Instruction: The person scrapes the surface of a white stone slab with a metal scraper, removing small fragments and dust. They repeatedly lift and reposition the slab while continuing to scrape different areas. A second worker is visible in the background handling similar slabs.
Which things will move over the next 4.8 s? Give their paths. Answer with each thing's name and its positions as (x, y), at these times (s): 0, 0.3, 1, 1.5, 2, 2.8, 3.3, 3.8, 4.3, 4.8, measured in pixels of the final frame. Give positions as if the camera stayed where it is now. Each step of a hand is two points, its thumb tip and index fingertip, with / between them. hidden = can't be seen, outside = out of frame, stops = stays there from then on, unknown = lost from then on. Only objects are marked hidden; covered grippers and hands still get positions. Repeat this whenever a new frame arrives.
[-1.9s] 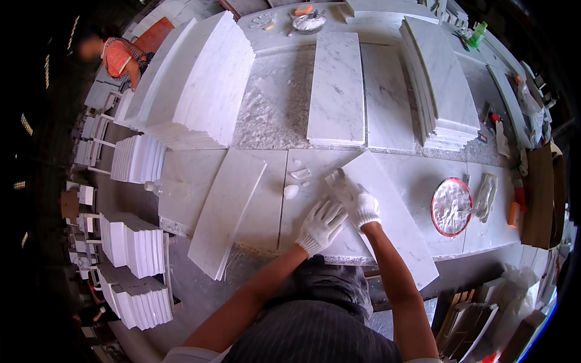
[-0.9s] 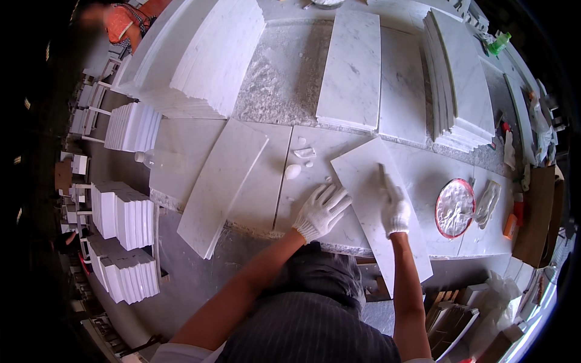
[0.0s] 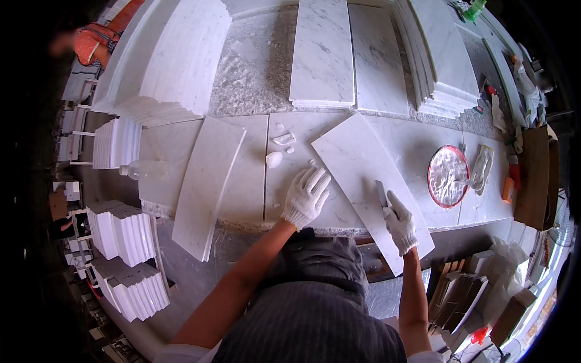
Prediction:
metal scraper blade: (381, 193) (413, 208) (444, 191) (438, 188) (375, 170) (340, 146) (345, 159) (342, 156) (334, 149) (331, 149)
small white squeeze bottle: (273, 160) (273, 160) (273, 160) (273, 160) (273, 160) (273, 160) (274, 159) (279, 185) (285, 189) (291, 189)
left hand: (327, 192)/(327, 177) (325, 191)/(326, 175) (321, 188)/(322, 173) (321, 188)/(322, 173) (320, 189)/(322, 176) (284, 194)/(272, 184) (284, 162)/(273, 156) (289, 187)/(281, 182) (294, 191)/(286, 184) (300, 191)/(293, 185)
right hand: (383, 210)/(386, 196) (407, 222)/(402, 218) (446, 204)/(448, 199) (441, 201)/(441, 194) (386, 183)/(385, 174) (348, 162)/(353, 148) (350, 172)/(348, 164) (335, 163)/(337, 149) (331, 157)/(331, 143) (331, 158)/(329, 144)

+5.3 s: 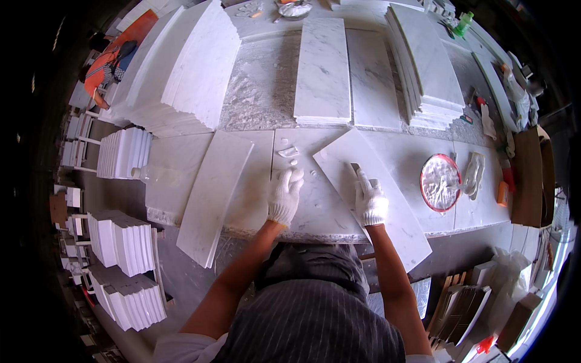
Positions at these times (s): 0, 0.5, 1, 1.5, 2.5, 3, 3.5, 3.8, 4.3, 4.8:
metal scraper blade: (357, 172) (354, 170) (354, 170) (354, 170) (353, 169) (354, 169) (355, 170) (354, 169) (357, 170) (373, 192)
small white squeeze bottle: (296, 174) (302, 159) (306, 158) (307, 157) (309, 157) (309, 157) (300, 157) (276, 169) stops
left hand: (300, 181)/(294, 171) (302, 164)/(302, 150) (303, 162)/(304, 149) (303, 162)/(305, 149) (304, 161)/(306, 151) (304, 161)/(307, 151) (297, 165)/(294, 151) (281, 171)/(271, 164) (280, 177)/(266, 165) (329, 180)/(315, 161)
right hand: (359, 183)/(360, 171) (357, 183)/(358, 171) (357, 183)/(358, 172) (356, 183)/(357, 171) (356, 183)/(358, 171) (355, 183)/(357, 171) (357, 182)/(358, 171) (356, 183)/(359, 172) (360, 183)/(366, 168) (368, 204)/(364, 203)

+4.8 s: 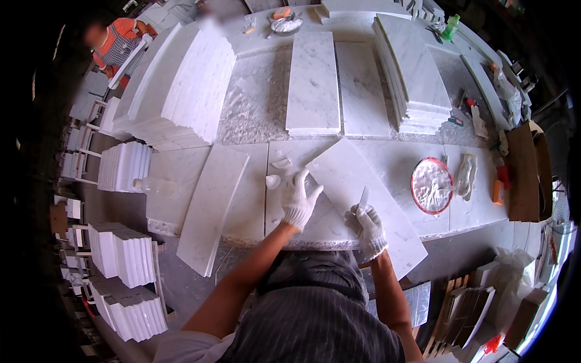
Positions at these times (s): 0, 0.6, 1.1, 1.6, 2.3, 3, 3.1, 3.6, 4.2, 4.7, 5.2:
metal scraper blade: (364, 199) (364, 197) (348, 179) (350, 165) (351, 166) (325, 162) (327, 165) (325, 165) (310, 156) (308, 163) (356, 176)
left hand: (322, 189)/(307, 171) (328, 183)/(320, 167) (328, 211)/(328, 193) (320, 189)/(323, 180) (316, 165)/(318, 155) (325, 210)/(326, 194) (325, 210)/(326, 195) (323, 212)/(325, 199) (324, 211)/(325, 197) (326, 211)/(328, 195) (327, 209)/(328, 194)
right hand: (360, 210)/(356, 209) (362, 212)/(359, 212) (348, 196)/(352, 180) (348, 186)/(352, 171) (346, 186)/(353, 172) (328, 176)/(329, 164) (328, 178)/(330, 166) (326, 180)/(326, 165) (314, 171)/(315, 159) (320, 170)/(316, 157) (366, 192)/(367, 175)

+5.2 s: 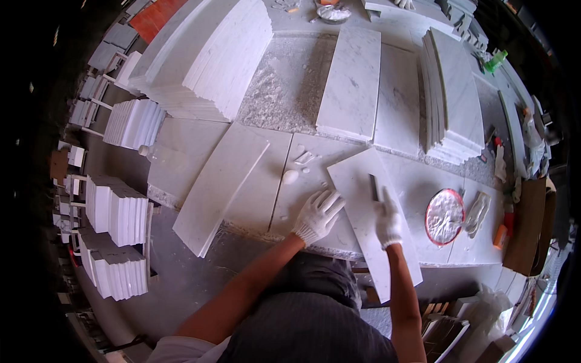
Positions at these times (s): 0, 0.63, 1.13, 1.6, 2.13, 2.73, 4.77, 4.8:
metal scraper blade: (374, 188) (397, 232) (397, 233) (398, 233) (397, 233) (397, 230) (420, 260) (421, 257)
left hand: (338, 216)/(343, 201) (349, 189)/(349, 169) (370, 212)/(379, 191) (374, 236)/(383, 213) (351, 217)/(353, 197) (345, 184)/(345, 168) (358, 258)/(364, 248) (355, 253)/(362, 243)
right hand: (380, 207)/(385, 190) (394, 246)/(397, 242) (393, 246)/(398, 243) (393, 246)/(398, 243) (393, 245)/(398, 242) (393, 244)/(398, 241) (416, 275)/(421, 268) (418, 272)/(422, 266)

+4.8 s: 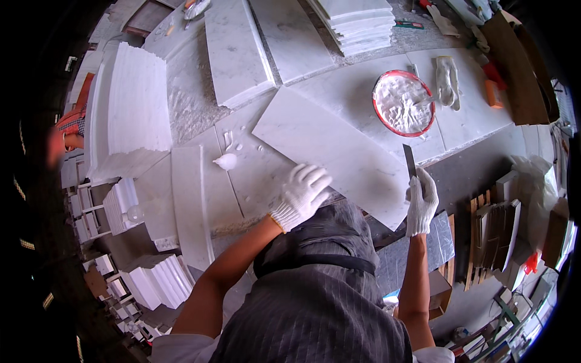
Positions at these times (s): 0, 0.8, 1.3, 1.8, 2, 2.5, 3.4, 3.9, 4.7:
metal scraper blade: (409, 161) (397, 126) (399, 128) (341, 152) (335, 151) (348, 158) (331, 151) (331, 152) (348, 155)
left hand: (328, 195)/(329, 180) (324, 198)/(324, 178) (323, 199)/(324, 178) (323, 199)/(325, 178) (324, 199)/(325, 178) (322, 197)/(325, 178) (324, 196)/(325, 178) (244, 177)/(224, 174) (246, 160)/(240, 157)
right hand: (415, 179)/(417, 170) (409, 136)/(409, 131) (411, 139)/(409, 132) (354, 161)/(354, 154) (351, 162)/(350, 153) (352, 176)/(348, 176) (339, 164)/(337, 151) (341, 166)/(336, 152) (356, 171)/(353, 158)

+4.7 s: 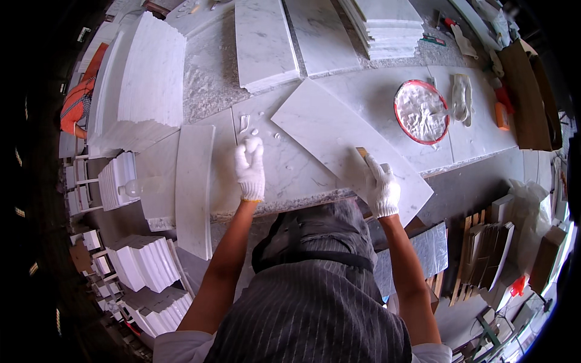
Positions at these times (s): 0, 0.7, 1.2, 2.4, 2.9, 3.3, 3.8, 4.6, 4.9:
metal scraper blade: (363, 154) (363, 156) (362, 156) hidden (362, 156) (357, 160) (324, 197) (336, 197) (364, 196)
small white squeeze bottle: (251, 143) (316, 146) (320, 146) (322, 145) (311, 148) (249, 150) (250, 153) stops
left hand: (261, 146)/(254, 142) (311, 152)/(312, 137) (313, 150)/(317, 138) (315, 150)/(320, 139) (308, 153)/(304, 141) (257, 152)/(245, 147) (257, 157)/(242, 148) (312, 176)/(307, 158) (340, 158)/(335, 125)

